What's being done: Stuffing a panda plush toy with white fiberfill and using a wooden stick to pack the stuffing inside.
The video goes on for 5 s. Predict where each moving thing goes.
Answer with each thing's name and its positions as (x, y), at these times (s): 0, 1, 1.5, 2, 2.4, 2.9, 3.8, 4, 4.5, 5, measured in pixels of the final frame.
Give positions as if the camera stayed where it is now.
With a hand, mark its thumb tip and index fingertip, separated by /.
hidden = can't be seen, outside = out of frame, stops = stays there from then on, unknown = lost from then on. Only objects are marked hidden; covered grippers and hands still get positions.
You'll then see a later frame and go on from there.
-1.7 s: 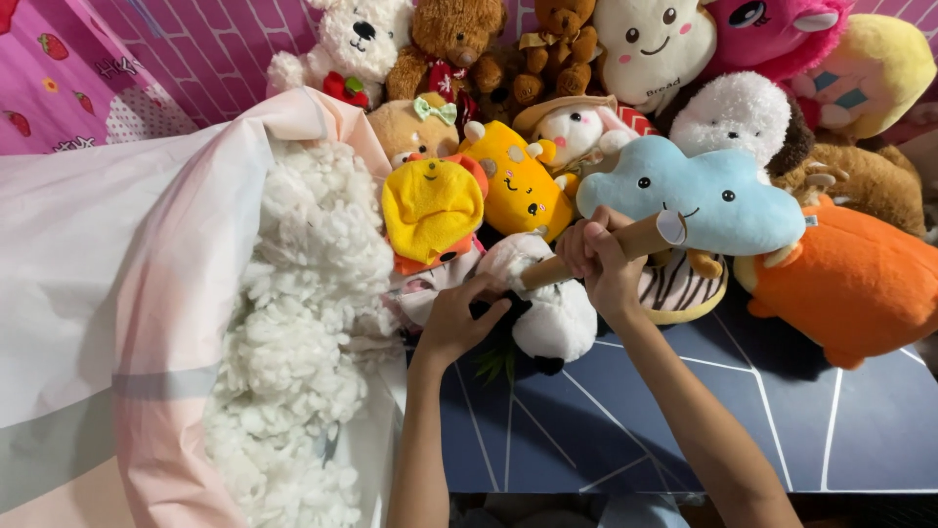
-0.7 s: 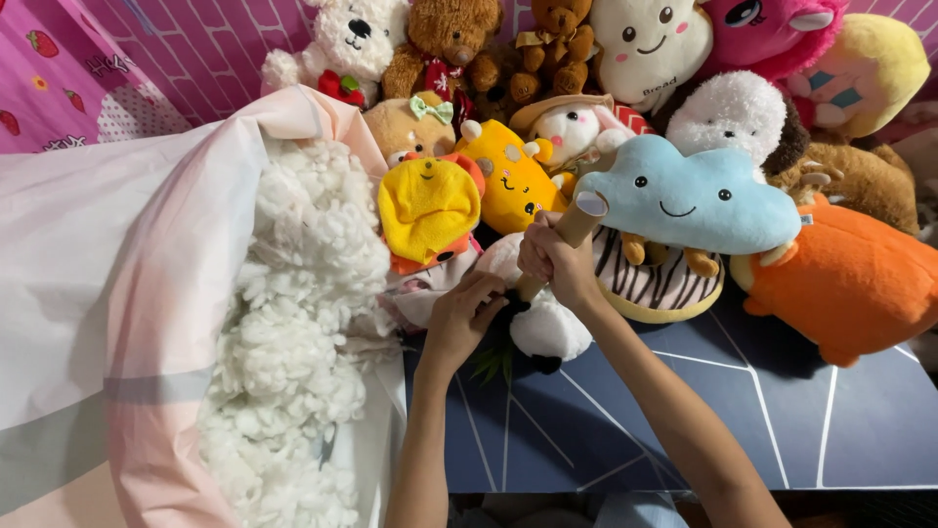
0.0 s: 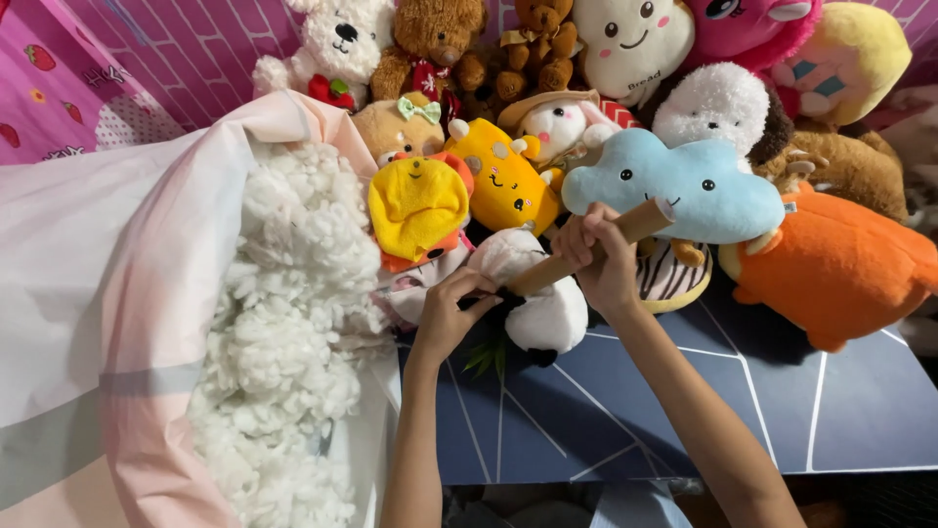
brown tube-shaped stick: (589, 249) (553, 247) (574, 249) (605, 231) (543, 245) (549, 241) (518, 241) (555, 238) (565, 236) (542, 240)
left hand: (500, 295)/(498, 291) (486, 289)/(491, 291) (492, 289)/(491, 296) (501, 291)/(501, 292) (498, 319)/(498, 310) (499, 306)/(497, 302) (482, 291)/(493, 287) (486, 290)/(492, 289) (492, 296)/(491, 295) (487, 296)/(487, 298)
right hand: (586, 219)/(593, 245) (523, 233)/(536, 259) (558, 224)/(565, 251) (607, 197)/(607, 229) (512, 224)/(530, 254) (520, 219)/(536, 252) (487, 244)/(514, 257) (530, 227)/(552, 247) (543, 217)/(561, 241) (511, 233)/(530, 252)

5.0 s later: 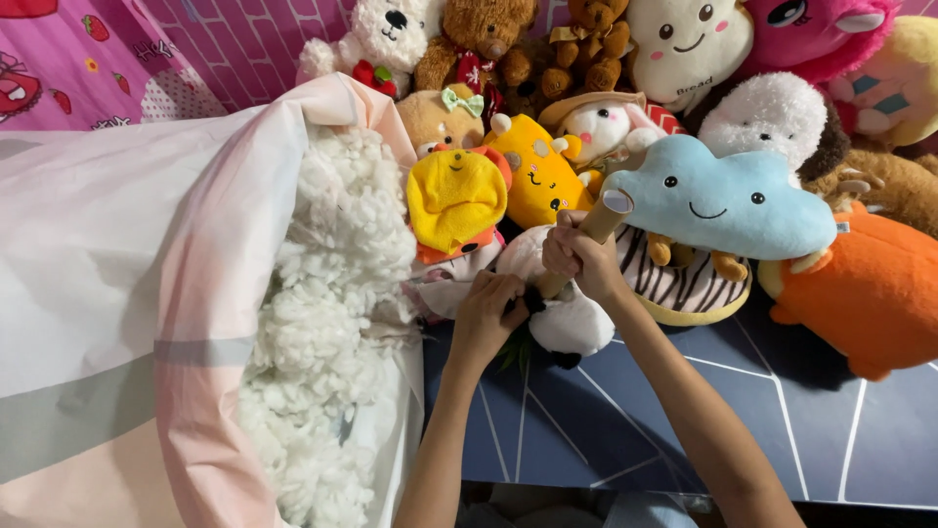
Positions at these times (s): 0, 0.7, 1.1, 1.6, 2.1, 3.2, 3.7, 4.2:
brown tube-shaped stick: (583, 243) (609, 243) (622, 240) (600, 245) (555, 248) (580, 244) (614, 257) (692, 257)
left hand: (520, 296)/(520, 298) (539, 314)/(523, 299) (547, 307)/(539, 298) (527, 301)/(523, 300) (517, 302)/(523, 296) (521, 300)/(521, 298) (522, 301)/(517, 295) (546, 276)/(546, 255)
right hand: (552, 233)/(570, 255) (586, 219)/(600, 248) (609, 214)/(618, 247) (580, 220)/(593, 252) (522, 247)/(548, 262) (549, 237)/(571, 259) (604, 233)/(614, 259) (697, 227)/(690, 258)

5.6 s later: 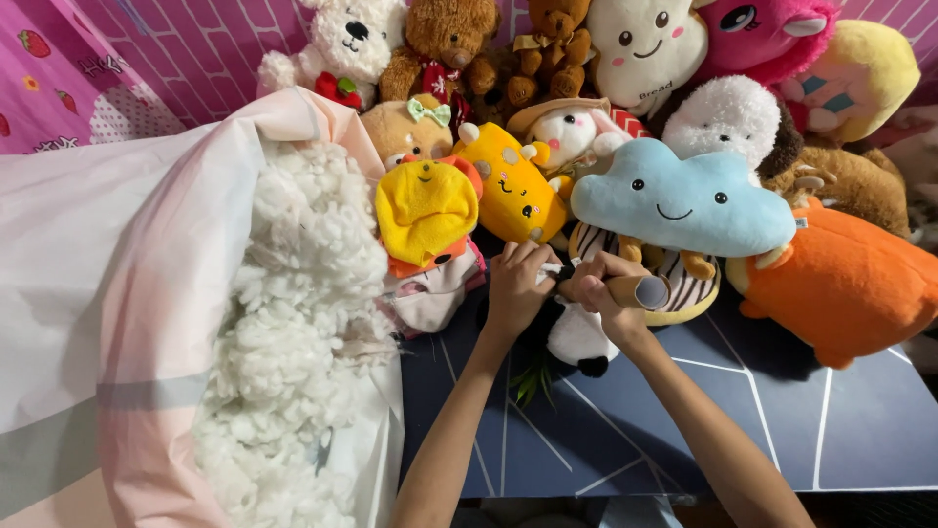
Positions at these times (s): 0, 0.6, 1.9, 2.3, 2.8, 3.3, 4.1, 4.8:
black and white panda plush: (569, 312) (567, 315) (557, 317) (565, 316) (566, 316) (558, 319) (539, 315) (532, 315)
brown tube-shaped stick: (610, 290) (605, 297) (587, 311) (614, 293) (604, 288) (728, 278) (639, 356) (628, 363)
left hand: (554, 281)/(553, 272) (552, 282)/(559, 269) (535, 280)/(555, 275) (535, 281)/(557, 267) (551, 283)/(559, 267) (535, 285)/(552, 277) (524, 310)/(523, 257) (503, 279)/(497, 249)
right hand: (578, 273)/(592, 302) (576, 282)/(589, 311) (552, 294)/(566, 318) (598, 268)/(602, 299) (574, 271)/(589, 297) (734, 249)/(736, 281) (618, 367)/(620, 341) (650, 338)/(619, 329)

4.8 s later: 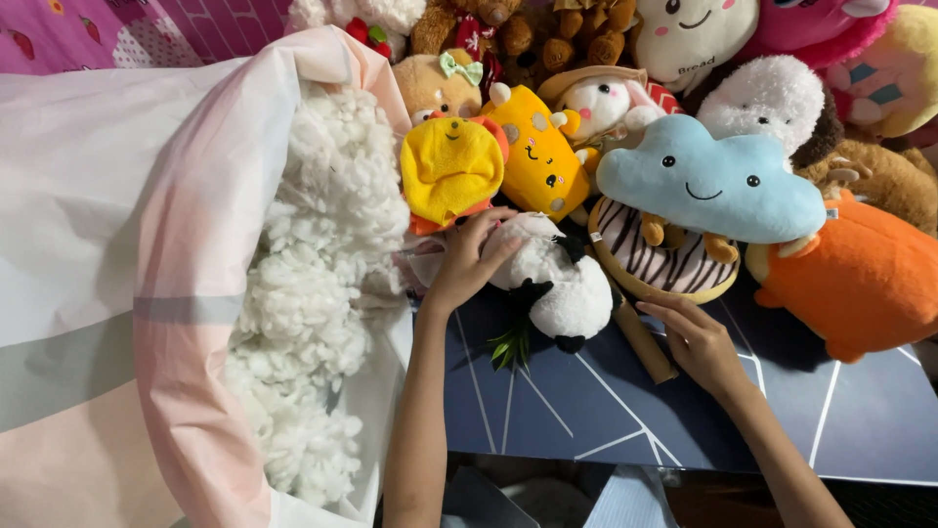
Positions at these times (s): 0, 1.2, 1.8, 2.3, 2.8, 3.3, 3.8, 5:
left hand: (525, 239)/(520, 210) (504, 301)/(507, 267) (508, 300)/(497, 261) (505, 300)/(501, 268) (532, 285)/(529, 271) (525, 279)/(528, 275) (522, 275)/(522, 275) (540, 267)/(538, 221)
right hand: (664, 312)/(634, 300) (588, 283)/(576, 251) (586, 284)/(579, 261) (592, 294)/(581, 263) (581, 275)/(567, 253) (578, 270)/(560, 258) (579, 272)/(564, 257) (582, 270)/(581, 229)

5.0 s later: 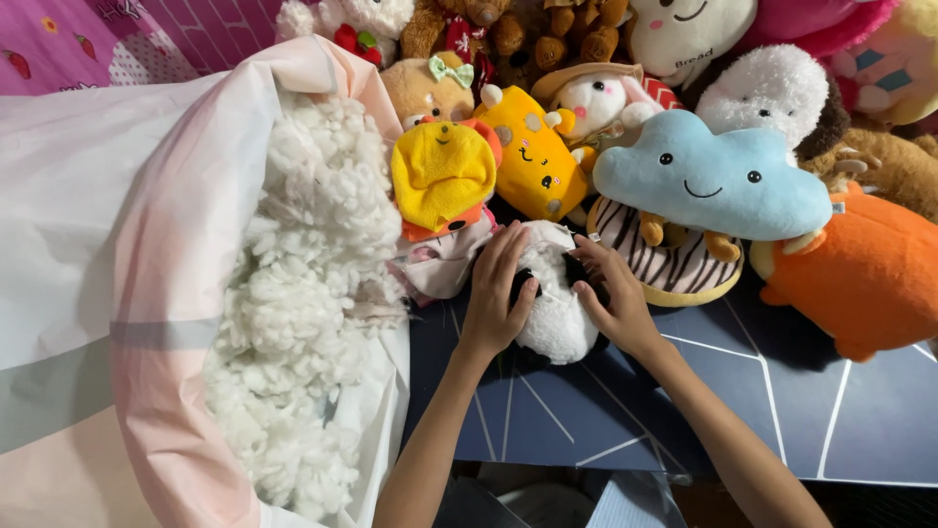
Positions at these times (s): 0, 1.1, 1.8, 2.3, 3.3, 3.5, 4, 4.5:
black and white panda plush: (550, 292) (543, 294) (540, 293) (538, 297) (534, 303) (534, 303) (534, 303) (551, 302)
small clump of white fiberfill: hidden hidden hidden hidden (354, 358) (369, 356) (506, 273) (540, 259)
left hand: (534, 276)/(531, 229) (514, 289)/(526, 289) (508, 281)/(519, 289) (427, 324)/(430, 282) (352, 456)/(300, 417) (349, 457)/(292, 414) (401, 434)/(357, 400) (510, 267)/(520, 219)
right hand: (577, 278)/(575, 236) (578, 284)/(557, 260) (558, 321)/(540, 292) (586, 321)/(561, 272) (374, 363)/(350, 364) (387, 353)/(366, 348) (528, 289)/(520, 260) (561, 280)/(554, 258)

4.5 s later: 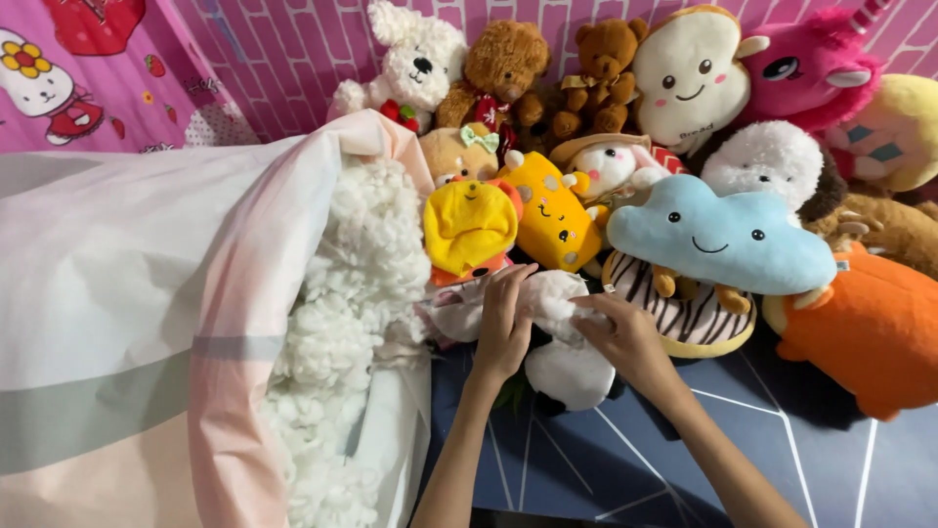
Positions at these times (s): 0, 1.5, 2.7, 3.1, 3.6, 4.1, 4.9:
brown tube-shaped stick: hidden (650, 357) (658, 316) (614, 308) (595, 302) (715, 313) (574, 318)
small clump of white fiberfill: (554, 299) (578, 321) (577, 316) hidden hidden hidden hidden
left hand: (527, 305)/(536, 262) (562, 316)/(562, 321) (559, 321)/(563, 319) (565, 320)/(567, 319) (567, 329)/(564, 326) (562, 327)/(561, 334) (569, 331)/(562, 335)
right hand: (574, 319)/(567, 299) (670, 407)/(670, 365) (669, 296)/(672, 329) (585, 294)/(611, 324) (560, 294)/(591, 314) (740, 313)/(738, 331) (540, 312)/(567, 325)

